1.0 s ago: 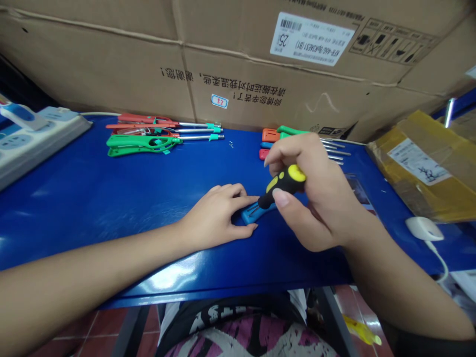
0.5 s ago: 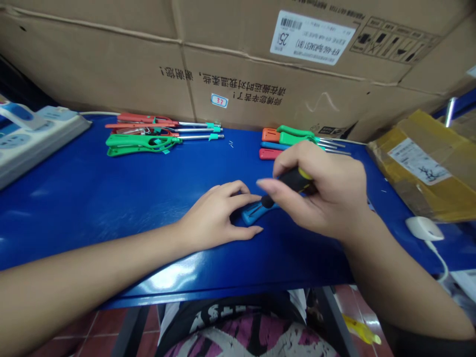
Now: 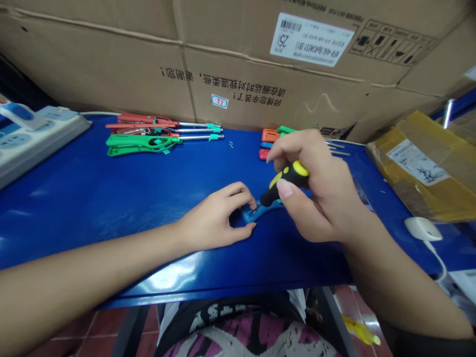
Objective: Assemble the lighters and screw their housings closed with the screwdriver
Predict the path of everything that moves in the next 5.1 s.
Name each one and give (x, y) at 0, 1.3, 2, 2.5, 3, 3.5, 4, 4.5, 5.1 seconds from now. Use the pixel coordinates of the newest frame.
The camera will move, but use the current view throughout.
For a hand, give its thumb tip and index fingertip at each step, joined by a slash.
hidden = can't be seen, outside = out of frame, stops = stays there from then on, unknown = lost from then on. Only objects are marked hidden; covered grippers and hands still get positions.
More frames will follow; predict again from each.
black and yellow screwdriver: (278, 188) (279, 184) (282, 183) (287, 180) (282, 185) (285, 181) (279, 182) (283, 182) (285, 182)
left hand: (252, 223)/(256, 212) (254, 222)/(253, 213) (255, 221)/(252, 213) (254, 221)/(253, 213) (254, 220)/(251, 215) (254, 221)/(252, 215) (245, 214)/(248, 214) (247, 209)/(243, 209) (241, 216)/(239, 212)
right hand: (276, 183)/(265, 169) (274, 183)/(265, 158) (282, 176)/(271, 158) (271, 175)/(278, 163) (283, 173)/(278, 148) (284, 164)/(282, 152) (284, 157)/(287, 160) (288, 154)/(288, 159) (290, 155)/(289, 160)

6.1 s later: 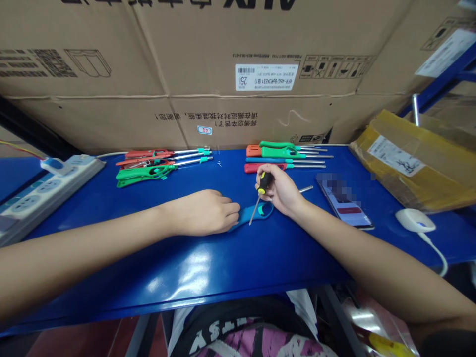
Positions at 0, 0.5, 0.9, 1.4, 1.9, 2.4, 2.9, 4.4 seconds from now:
black and yellow screwdriver: (261, 191) (261, 192) (262, 192) (262, 192) (262, 190) (261, 191) (253, 185) (229, 189)
blue utility lighter: (261, 209) (261, 209) (261, 209) (260, 209) (260, 209) (260, 209) (260, 209) (213, 213)
left hand: (234, 220)/(223, 224) (232, 223)/(224, 227) (231, 224)/(225, 222) (224, 174)/(220, 179) (219, 170)/(220, 169) (219, 168)/(217, 169) (220, 159)/(219, 160) (205, 234)/(204, 240)
right hand: (261, 169)/(263, 172) (261, 168)/(263, 172) (261, 168)/(262, 172) (261, 169)/(262, 172) (261, 168)/(262, 172) (260, 167)/(261, 172) (259, 167)/(260, 172) (250, 208)/(259, 212)

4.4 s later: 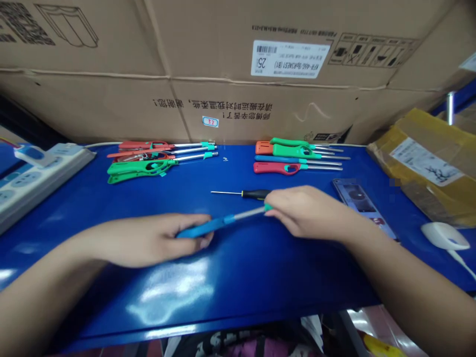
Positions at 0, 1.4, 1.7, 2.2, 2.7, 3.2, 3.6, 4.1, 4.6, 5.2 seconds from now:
blue utility lighter: (222, 222) (241, 208) (241, 209) (240, 206) (227, 205) (226, 207) (228, 208) (226, 205) (215, 206) (211, 212)
left hand: (213, 249)/(211, 254) (244, 225)/(243, 225) (242, 223)/(243, 216) (247, 230)/(246, 213) (245, 219)/(237, 207) (245, 221)/(234, 206) (240, 239)/(235, 205) (243, 239)/(230, 202) (231, 222)/(222, 193) (212, 197)/(208, 194)
right hand: (264, 216)/(274, 220) (263, 183)/(257, 189) (268, 186)/(260, 194) (260, 184)/(255, 188) (236, 236)/(235, 204) (233, 238)/(231, 207) (235, 242)/(230, 201) (235, 242)/(229, 197) (241, 250)/(220, 206) (246, 233)/(247, 220)

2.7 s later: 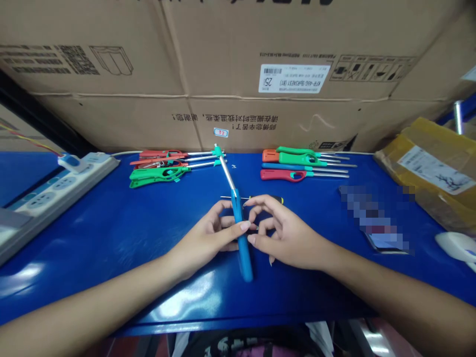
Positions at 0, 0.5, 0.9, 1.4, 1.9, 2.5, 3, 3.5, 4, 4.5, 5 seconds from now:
blue utility lighter: (237, 208) (237, 210) (238, 211) (237, 208) (226, 209) (223, 215) (225, 214) (224, 214) (219, 215) stops
left hand: (254, 221)/(246, 211) (254, 223)/(243, 210) (249, 240)/(244, 209) (252, 240)/(239, 206) (241, 223)/(232, 197) (223, 201)/(219, 198) (226, 205)/(217, 197) (229, 204)/(216, 196) (218, 189)/(215, 194) (213, 193)/(215, 195) (208, 196)/(214, 195)
right hand: (245, 237)/(244, 208) (242, 239)/(240, 211) (244, 243)/(238, 205) (244, 243)/(238, 201) (250, 251)/(231, 209) (254, 236)/(254, 224) (260, 231)/(258, 222) (256, 240)/(259, 227) (246, 250)/(247, 240) (247, 241)/(244, 249) (243, 254)/(236, 244)

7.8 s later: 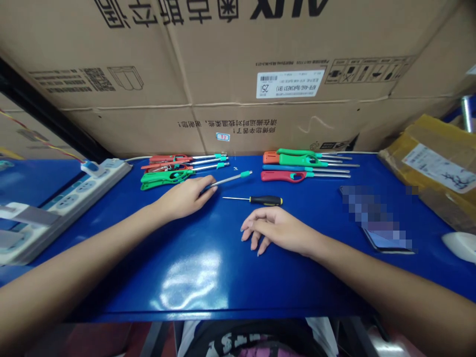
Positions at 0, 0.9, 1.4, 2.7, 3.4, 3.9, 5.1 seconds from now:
black and yellow screwdriver: (254, 200) (254, 200) (264, 199) (276, 177) (271, 195) (250, 202) (248, 197)
blue utility lighter: (205, 187) (179, 180) (180, 182) (176, 185) stops
red utility lighter: (300, 176) (300, 176) (300, 176) (273, 199) (282, 222) (277, 221) (278, 220)
left hand: (217, 188)/(214, 192) (195, 180)/(195, 181) (194, 188)/(197, 181) (267, 211)/(272, 198) (253, 235)/(258, 219) (252, 235)/(256, 223) (254, 234)/(255, 222)
right hand: (245, 225)/(243, 231) (264, 209)/(257, 194) (272, 205)/(270, 200) (280, 190)/(276, 167) (271, 197)/(281, 160) (253, 206)/(252, 178) (241, 187)/(244, 190)

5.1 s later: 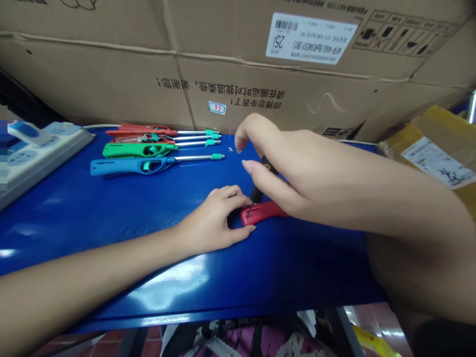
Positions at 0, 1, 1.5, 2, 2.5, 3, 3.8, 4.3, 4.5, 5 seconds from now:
black and yellow screwdriver: (260, 184) (251, 174) (264, 172) (260, 180) (261, 177) (259, 177) (264, 182) (263, 180) (262, 186) (260, 183)
red utility lighter: (275, 209) (260, 215) (272, 213) (257, 216) (266, 214) (270, 213) (262, 215) (267, 214) (264, 216) (256, 216)
left hand: (253, 225)/(253, 213) (254, 227)/(259, 207) (253, 227)/(256, 210) (254, 226)/(259, 207) (254, 226)/(257, 209) (253, 225)/(255, 215) (248, 213)/(253, 202) (249, 226)/(255, 210) (252, 226)/(258, 212) (254, 225)/(255, 211)
right hand: (249, 171)/(254, 175) (236, 182)/(218, 166) (248, 174)/(260, 178) (246, 178)/(230, 173) (243, 176)/(246, 177) (245, 177)/(250, 178) (250, 181)/(254, 181) (247, 176)/(258, 176) (238, 190)/(257, 187) (250, 185)/(248, 176)

